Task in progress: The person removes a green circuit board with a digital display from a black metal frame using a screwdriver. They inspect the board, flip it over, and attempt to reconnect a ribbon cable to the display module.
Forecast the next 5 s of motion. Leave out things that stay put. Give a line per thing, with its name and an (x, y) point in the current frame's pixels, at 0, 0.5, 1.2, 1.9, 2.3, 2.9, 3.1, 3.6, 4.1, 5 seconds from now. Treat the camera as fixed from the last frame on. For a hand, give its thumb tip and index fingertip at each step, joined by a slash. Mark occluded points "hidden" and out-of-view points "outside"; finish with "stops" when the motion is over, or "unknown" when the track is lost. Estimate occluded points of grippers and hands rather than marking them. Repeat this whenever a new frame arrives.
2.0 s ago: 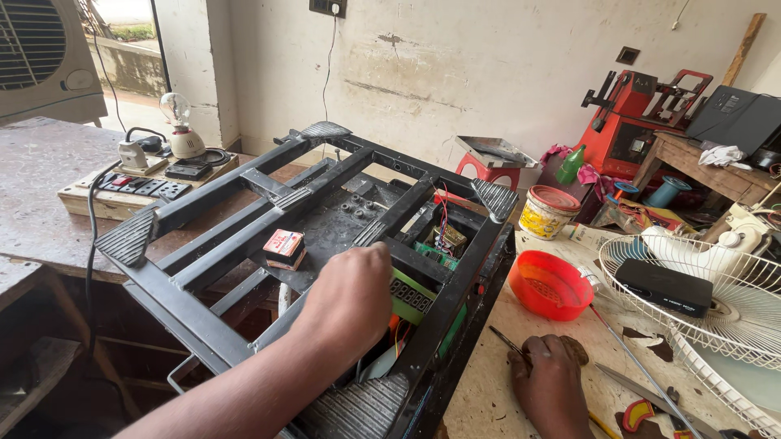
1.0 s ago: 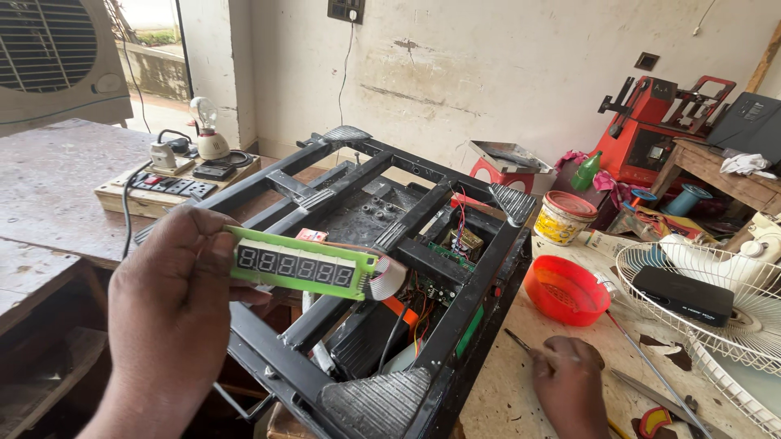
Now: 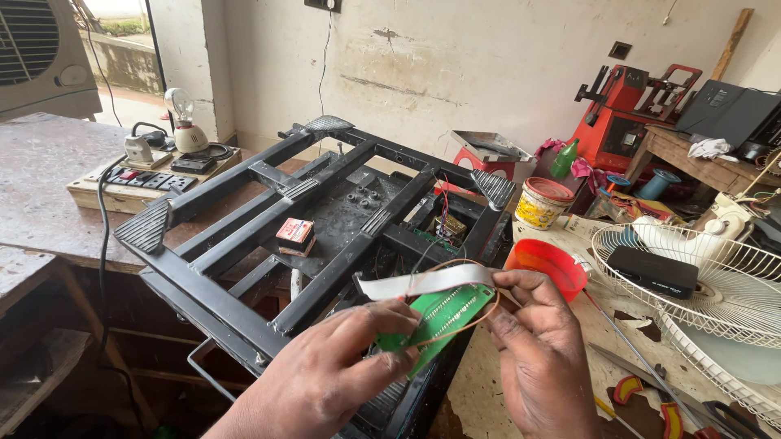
green circuit board with digital display and cables: (437, 320) (435, 336) (434, 340) (421, 317) (410, 301) (408, 290) (403, 287) (446, 334) (503, 369) (545, 395)
left hand: (396, 381)/(406, 364) (402, 390)/(407, 347) (416, 378)/(377, 345) (394, 336)/(372, 333) (376, 317)/(359, 325) (368, 309)/(353, 325) (366, 306)/(349, 322) (402, 350)/(388, 352) (438, 397)/(444, 365) outside/(454, 416)
right hand: (493, 308)/(498, 278) (491, 315)/(500, 295) (483, 329)/(496, 314) (498, 342)/(504, 322) (512, 365)/(510, 346) (490, 369)/(480, 337) (503, 356)/(498, 322) (511, 316)/(503, 276) (553, 352)/(568, 304) (582, 376)/(598, 333)

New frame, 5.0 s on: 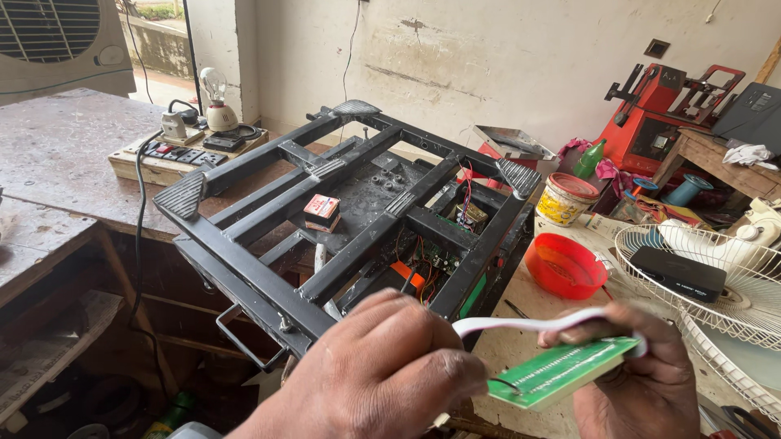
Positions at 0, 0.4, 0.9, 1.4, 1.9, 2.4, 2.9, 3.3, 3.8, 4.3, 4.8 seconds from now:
green circuit board with digital display and cables: (561, 370) (560, 378) (566, 382) (560, 349) (526, 298) (489, 291) (480, 300) (483, 315) (499, 324) (502, 324) (509, 325)
left hand: (468, 402)/(474, 375) (461, 399)/(467, 368) (466, 392)/(468, 362) (433, 330)/(443, 313) (414, 281)/(409, 272) (452, 318)/(430, 251) (433, 319)/(425, 297) (429, 331)/(437, 309) (424, 334)/(427, 320) (429, 331)/(429, 317) (435, 335)/(434, 305)
right hand: (599, 360)/(618, 319) (639, 344)/(607, 331) (665, 356)/(601, 332) (631, 351)/(642, 308) (588, 313)/(618, 256) (552, 307)/(583, 255) (526, 313)/(550, 266) (517, 329)/(527, 295) (544, 331)/(571, 315) (545, 326)/(572, 321) (558, 325)/(586, 322)

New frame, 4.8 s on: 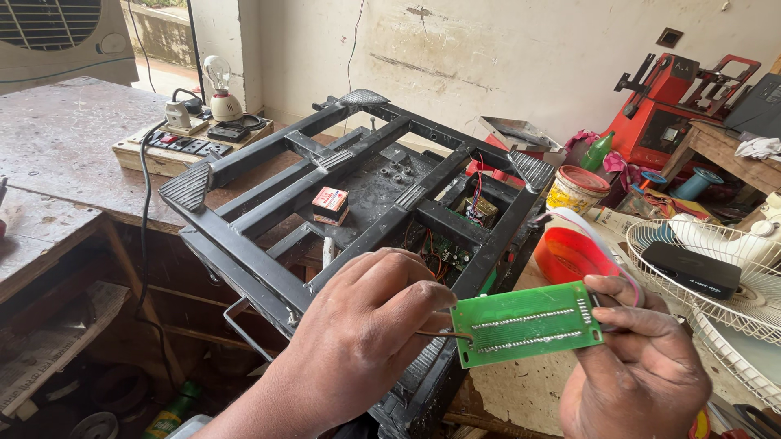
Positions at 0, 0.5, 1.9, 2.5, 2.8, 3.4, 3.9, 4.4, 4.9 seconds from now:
green circuit board with digital display and cables: (525, 322) (566, 329) (549, 318) (554, 320) (546, 312) (516, 281) (473, 282) (452, 291) (458, 292)
left hand: (449, 332)/(449, 301) (484, 385)/(483, 293) (462, 348)/(468, 264) (461, 341)/(471, 260) (455, 334)/(466, 245) (419, 271)/(399, 206) (434, 284)/(430, 300) (413, 267)/(418, 290) (416, 268)/(429, 283)
right hand: (573, 322)/(603, 320) (637, 322)/(664, 313) (666, 346)/(647, 306) (666, 332)/(629, 310) (644, 338)/(641, 295) (544, 360)/(573, 343) (499, 354)/(539, 320) (490, 374)/(511, 314) (491, 382)/(517, 330)

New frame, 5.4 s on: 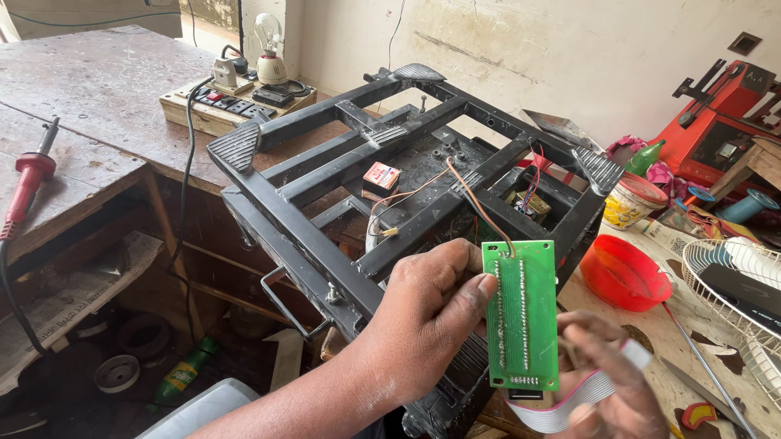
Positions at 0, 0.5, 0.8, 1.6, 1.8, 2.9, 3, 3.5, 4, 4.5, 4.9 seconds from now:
green circuit board with digital display and cables: (521, 313) (521, 317) (516, 314) (512, 308) (507, 308) (521, 322) (524, 325) (529, 332) stops
left hand: (492, 277)/(492, 296) (494, 278)/(491, 300) (489, 276)/(485, 295) (481, 269)/(479, 289) (477, 271)/(480, 286) (489, 278)/(493, 291) (490, 282)/(493, 294) (496, 289)/(492, 296) (499, 293)/(494, 301) (496, 296)/(495, 304) (507, 315)/(493, 306)
right hand: (584, 402)/(580, 332) (575, 344)/(559, 354) (592, 344)/(594, 323) (544, 399)/(531, 370) (566, 376)/(542, 348) (527, 416)/(521, 362) (525, 420)/(519, 369) (522, 423)/(525, 379) stops

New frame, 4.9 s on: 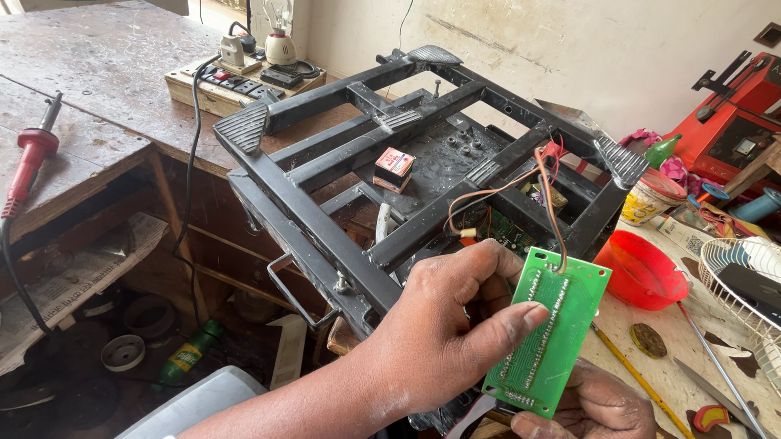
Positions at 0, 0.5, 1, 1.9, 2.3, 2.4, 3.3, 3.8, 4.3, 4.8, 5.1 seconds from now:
green circuit board with digital display and cables: (548, 332) (587, 379) (590, 387) (564, 352) (561, 349) (565, 346) outside (576, 350) (575, 352) (564, 367) (568, 368)
left hand: (534, 310)/(518, 299) (542, 367)/(566, 349) (548, 393)/(592, 374) (558, 352)/(537, 323) (552, 355)/(528, 325) (561, 358)/(537, 328) outside (545, 356)/(544, 328) (549, 353)/(552, 329) (553, 350)/(550, 336) (556, 352)/(555, 340)
right hand: (533, 416)/(533, 371) (597, 370)/(597, 338) (629, 346)/(638, 311) (530, 421)/(543, 365) (579, 379)/(630, 325) (579, 366)/(631, 309) outside/(661, 438) (585, 369)/(626, 317) (684, 319)/(662, 311) (689, 325)/(661, 320) (692, 328)/(665, 322)

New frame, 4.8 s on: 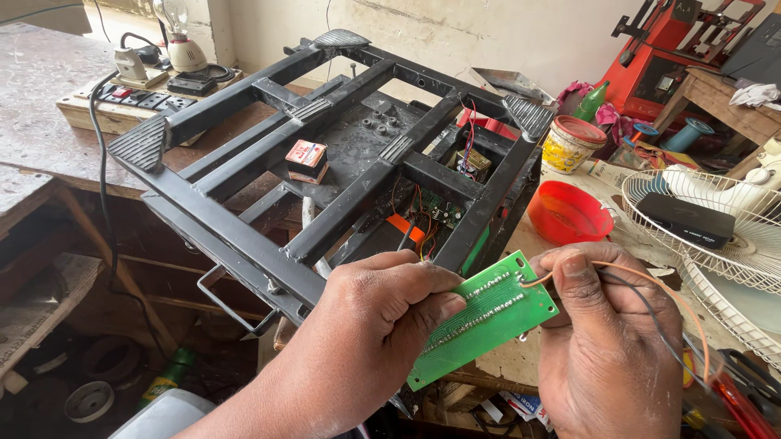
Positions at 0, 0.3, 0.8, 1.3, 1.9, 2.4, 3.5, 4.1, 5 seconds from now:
green circuit board with digital display and cables: (478, 317) (482, 318) (490, 321) (495, 324) (500, 334) (503, 345) (489, 309) (394, 275) (433, 267)
left hand: (459, 304)/(459, 292) (461, 306)/(463, 295) (466, 311)/(463, 302) (468, 314)/(466, 306) (473, 324)/(470, 318) (480, 333)/(475, 329) (474, 365)/(465, 274) (390, 320)/(387, 255) (419, 319)/(430, 248)
right hand: (580, 257)/(559, 257) (583, 259)/(563, 258) (594, 261)/(574, 264) (598, 260)/(576, 267) (602, 263)/(581, 268) (593, 261)/(566, 270) (570, 256)/(545, 263) (644, 325)/(650, 314) (620, 308)/(634, 296)

